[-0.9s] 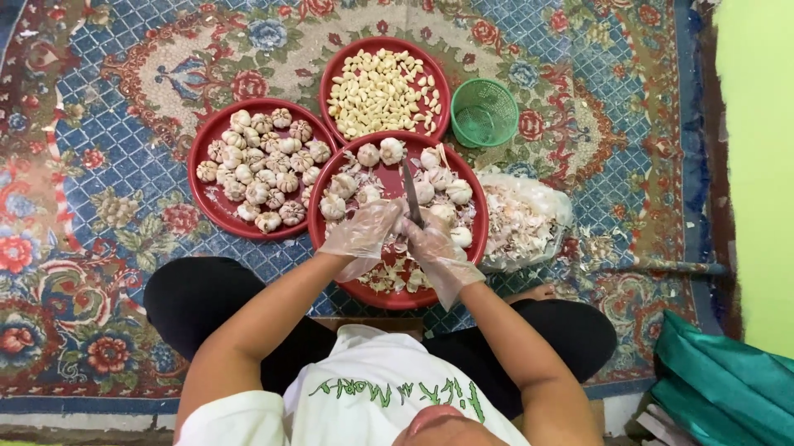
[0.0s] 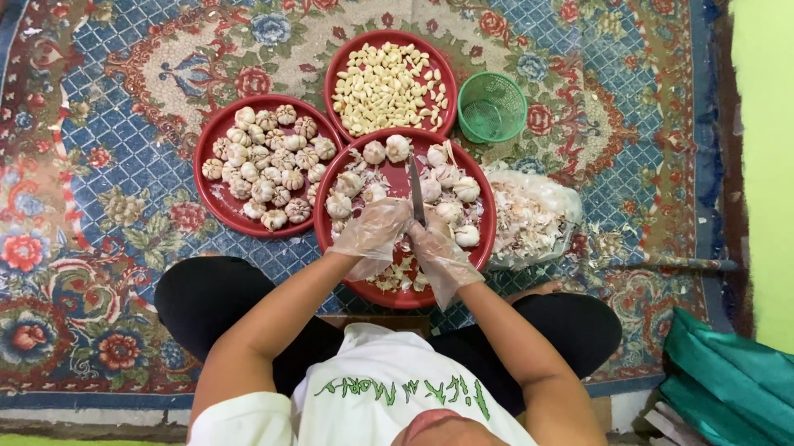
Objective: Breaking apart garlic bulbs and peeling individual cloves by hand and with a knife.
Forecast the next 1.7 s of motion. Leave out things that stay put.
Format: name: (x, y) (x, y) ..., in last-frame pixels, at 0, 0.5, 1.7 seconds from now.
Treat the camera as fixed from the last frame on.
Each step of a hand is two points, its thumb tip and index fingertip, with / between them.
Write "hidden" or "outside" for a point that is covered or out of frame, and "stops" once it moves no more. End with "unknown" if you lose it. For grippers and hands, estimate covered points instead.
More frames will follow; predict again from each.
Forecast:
kitchen knife: (417, 197) (417, 196) (442, 173)
garlic bulb: (404, 225) (404, 225) (414, 190)
left hand: (403, 217)/(402, 216) (406, 216)/(403, 228) (423, 195)/(426, 184)
right hand: (399, 218)/(402, 227) (401, 220)/(404, 231) (420, 184)/(414, 192)

